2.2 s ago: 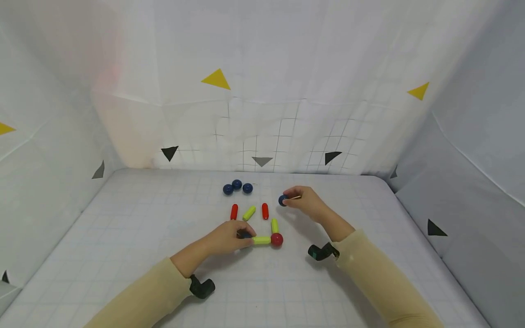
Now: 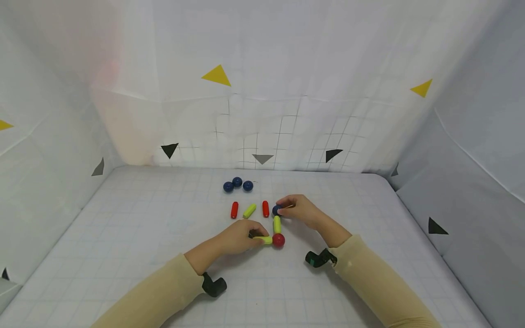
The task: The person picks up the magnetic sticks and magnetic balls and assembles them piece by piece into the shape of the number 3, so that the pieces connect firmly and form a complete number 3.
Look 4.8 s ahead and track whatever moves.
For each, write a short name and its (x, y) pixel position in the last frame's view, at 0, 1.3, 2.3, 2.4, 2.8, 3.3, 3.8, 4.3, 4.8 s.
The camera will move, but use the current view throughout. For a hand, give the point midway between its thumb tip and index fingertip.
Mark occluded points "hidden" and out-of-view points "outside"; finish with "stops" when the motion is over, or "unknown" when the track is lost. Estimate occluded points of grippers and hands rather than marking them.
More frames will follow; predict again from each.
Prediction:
right hand: (283, 208) (282, 210) (286, 211) (287, 211) (288, 218) (286, 223) stops

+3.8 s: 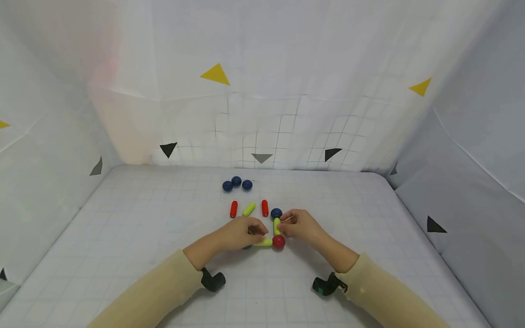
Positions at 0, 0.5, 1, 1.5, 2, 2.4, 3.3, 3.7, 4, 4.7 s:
red magnetic stick: (265, 208) (265, 208) (265, 208) (265, 208) (265, 207) (265, 207) (268, 195) (268, 192) (313, 222) (313, 222)
left hand: (271, 237) (270, 218) (272, 207) (274, 205) (273, 207) (273, 208) (277, 197) stops

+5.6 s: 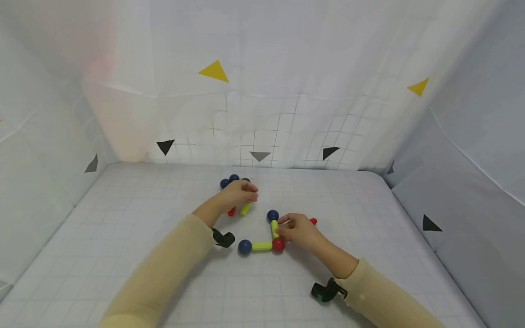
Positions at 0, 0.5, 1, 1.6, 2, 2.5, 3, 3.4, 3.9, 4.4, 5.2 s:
yellow magnetic stick: (245, 209) (245, 209) (246, 207) (249, 208) (257, 205) (263, 202) (266, 202) (268, 204) (267, 205) (267, 204) (272, 206)
left hand: (262, 194) (255, 198) (255, 204) (259, 205) (266, 201) (270, 198) (272, 199) (273, 202) (272, 202) (272, 202) (266, 196)
right hand: (281, 228) (282, 228) (281, 228) (281, 228) (281, 228) (281, 229) (281, 230) (281, 230) (281, 230) (281, 228) (275, 216)

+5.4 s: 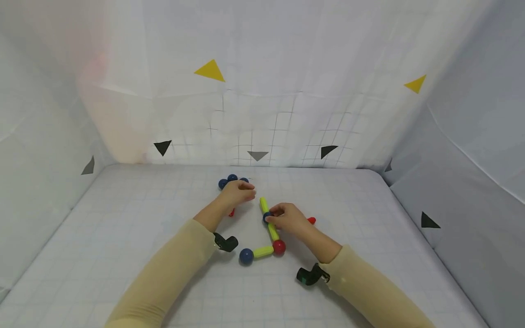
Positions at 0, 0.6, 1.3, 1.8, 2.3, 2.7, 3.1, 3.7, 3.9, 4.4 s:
blue magnetic ball: (223, 184) (225, 183) (226, 181) (226, 180) (227, 182) (228, 181) (242, 181) (263, 189) (266, 191) (269, 194)
left hand: (260, 190) (238, 178) (232, 179) (236, 178) (234, 181) (236, 180) (248, 178) (269, 187) (271, 189) (274, 193)

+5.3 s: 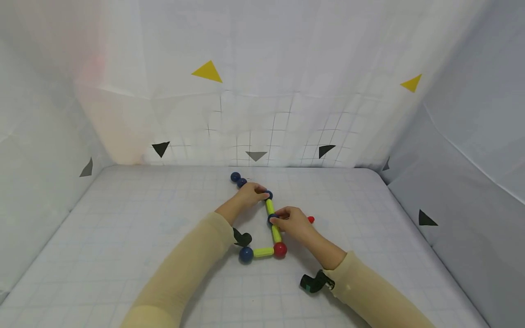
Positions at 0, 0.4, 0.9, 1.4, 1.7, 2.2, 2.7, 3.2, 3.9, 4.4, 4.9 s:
red magnetic stick: (230, 210) (230, 210) (230, 210) (230, 210) (230, 210) (229, 208) (231, 205) (235, 203) (253, 194) (257, 194) (259, 194)
left hand: (273, 193) (273, 193) (266, 190) (252, 195) (243, 199) (237, 203) (236, 206) (239, 205) (256, 194) (261, 194) (262, 194)
right hand: (278, 218) (278, 218) (278, 218) (278, 218) (280, 216) (281, 199) (277, 191) stops

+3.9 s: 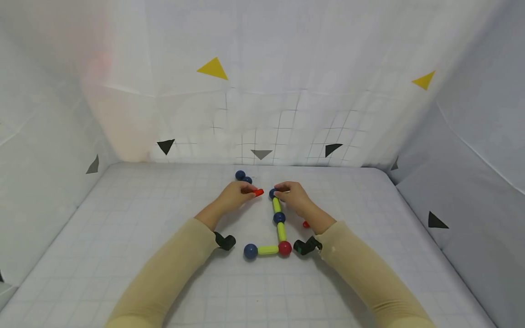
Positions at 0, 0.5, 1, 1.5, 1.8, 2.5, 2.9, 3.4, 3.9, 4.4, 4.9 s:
blue magnetic ball: (240, 175) (240, 175) (240, 175) (240, 175) (240, 175) (240, 175) (241, 176) (239, 177) (239, 181) (241, 186) (246, 190)
left hand: (261, 193) (266, 193) (267, 193) (266, 193) (261, 192) (245, 172) (248, 172) (246, 174) (246, 178) (248, 184) (252, 188)

